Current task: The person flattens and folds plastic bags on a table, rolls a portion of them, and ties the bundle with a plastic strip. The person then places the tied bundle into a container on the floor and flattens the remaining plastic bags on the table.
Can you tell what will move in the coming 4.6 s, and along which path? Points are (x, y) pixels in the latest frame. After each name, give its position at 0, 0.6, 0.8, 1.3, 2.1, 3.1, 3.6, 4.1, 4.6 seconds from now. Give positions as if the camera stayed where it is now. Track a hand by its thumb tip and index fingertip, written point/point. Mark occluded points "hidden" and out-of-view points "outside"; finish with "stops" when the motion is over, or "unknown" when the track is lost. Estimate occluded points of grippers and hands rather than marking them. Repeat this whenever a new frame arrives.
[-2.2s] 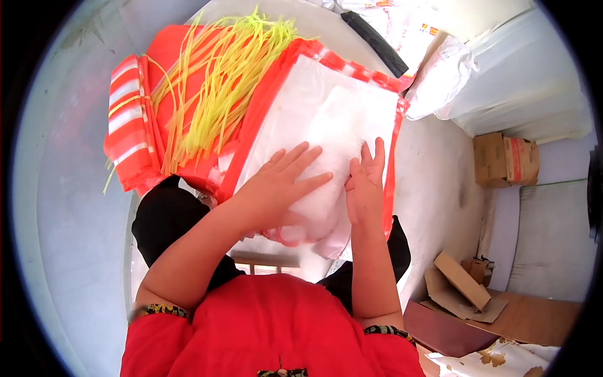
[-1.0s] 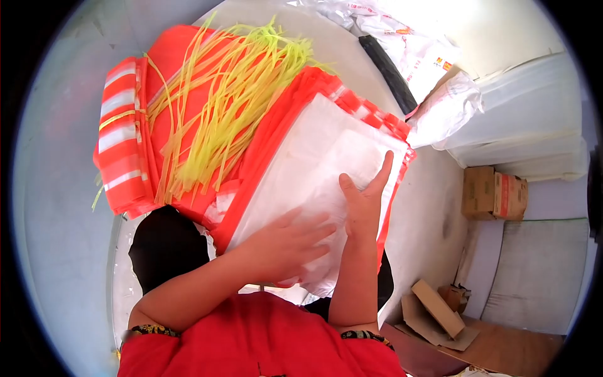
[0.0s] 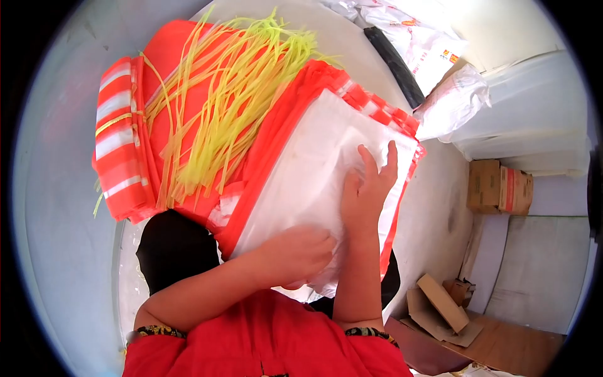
folded bundle of white plastic bags: (337, 193) (349, 174) (331, 196) (328, 200) (338, 223) (313, 213) (321, 208) (316, 228) (313, 218)
yellow plastic tie strip: hidden hidden hidden hidden hidden hidden hidden (266, 155) (337, 246)
left hand: (311, 270)/(329, 254) (309, 262)/(321, 251) (313, 257)/(332, 242) (311, 258)/(333, 238) (305, 262)/(325, 254) (281, 242)/(291, 191) (232, 192)/(225, 178) (296, 244)/(299, 251) (302, 216)/(298, 180)
right hand: (360, 173)/(364, 148) (301, 226)/(310, 191) (312, 205)/(329, 167) (323, 156)/(341, 125) (352, 218)/(386, 194) (324, 210)/(364, 183) (330, 211)/(354, 183) (335, 224)/(318, 204) (353, 228)/(351, 224)

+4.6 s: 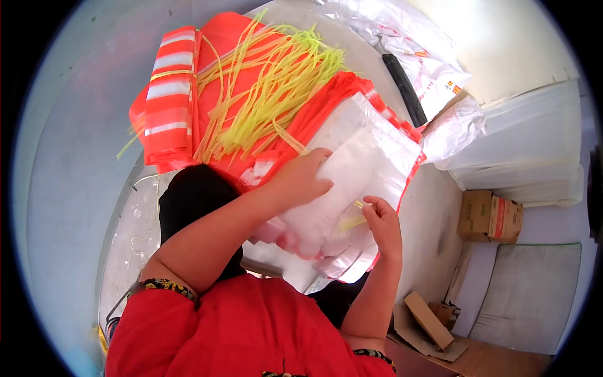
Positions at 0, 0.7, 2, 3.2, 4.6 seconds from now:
folded bundle of white plastic bags: (337, 187) (334, 195) (328, 186) (327, 189) (322, 191)
yellow plastic tie strip: (352, 217) (361, 170) (343, 161) (332, 174) (345, 176)
left hand: (329, 182)/(328, 155) (327, 186)/(330, 161) (327, 166)/(329, 160) (325, 165)/(309, 155) (339, 167)/(349, 152)
right hand: (366, 204)/(363, 203) (385, 180)/(358, 156) (338, 169)/(334, 165) (336, 187)/(339, 175) (332, 170)/(328, 167)

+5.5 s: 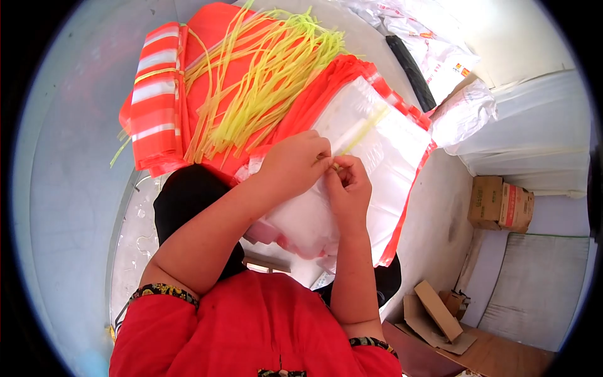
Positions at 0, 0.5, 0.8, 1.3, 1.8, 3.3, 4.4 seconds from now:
folded bundle of white plastic bags: (320, 188) (319, 188) (321, 186) (320, 187) (327, 188) (370, 215) (364, 300)
yellow plastic tie strip: (339, 160) (337, 162) (334, 164) (329, 162) (329, 169) (373, 209) (366, 298)
left hand: (326, 161)/(322, 158) (327, 166)/(323, 161) (326, 162)/(322, 158) (323, 158)/(318, 156) (315, 142)/(313, 133) (357, 220)/(365, 192) (340, 200)/(363, 180)
right hand: (328, 169)/(332, 160) (335, 171)/(335, 158) (337, 173)/(337, 160) (333, 175)/(333, 170) (345, 189)/(346, 173) (357, 256)/(370, 228) (360, 313)/(364, 308)

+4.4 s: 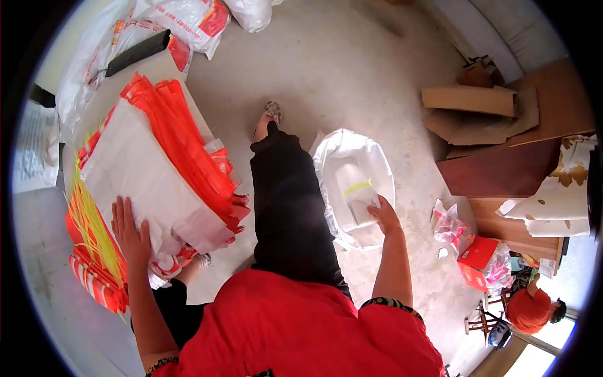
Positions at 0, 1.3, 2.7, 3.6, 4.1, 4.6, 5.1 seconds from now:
left hand: (140, 221)/(127, 199) (145, 222)/(126, 200) (162, 267)/(133, 248) (141, 276)/(121, 258) (135, 248)/(118, 235) (130, 240)/(114, 224) (120, 185)/(105, 168)
right hand: (366, 207)/(371, 195) (332, 162)/(331, 152) (261, 171)/(262, 161) (265, 172)/(265, 161) (183, 198)/(175, 178) (185, 214)/(174, 192) (116, 189)/(105, 170)

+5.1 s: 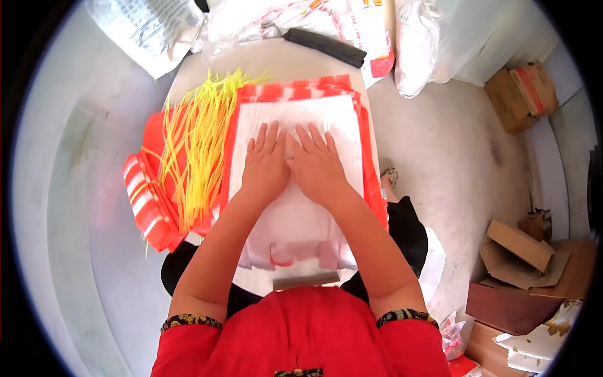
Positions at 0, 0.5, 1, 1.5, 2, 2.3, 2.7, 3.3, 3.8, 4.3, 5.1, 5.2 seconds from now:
left hand: (288, 161)/(282, 131) (287, 134)/(276, 108) (284, 130)/(273, 106) (251, 159)/(240, 127) (178, 276)/(164, 263) (177, 274)/(161, 265) (178, 273)/(165, 263) (175, 277)/(162, 266) stops
right hand: (290, 163)/(290, 138) (312, 127)/(324, 107) (323, 127)/(336, 107) (436, 218)/(444, 185) unknown

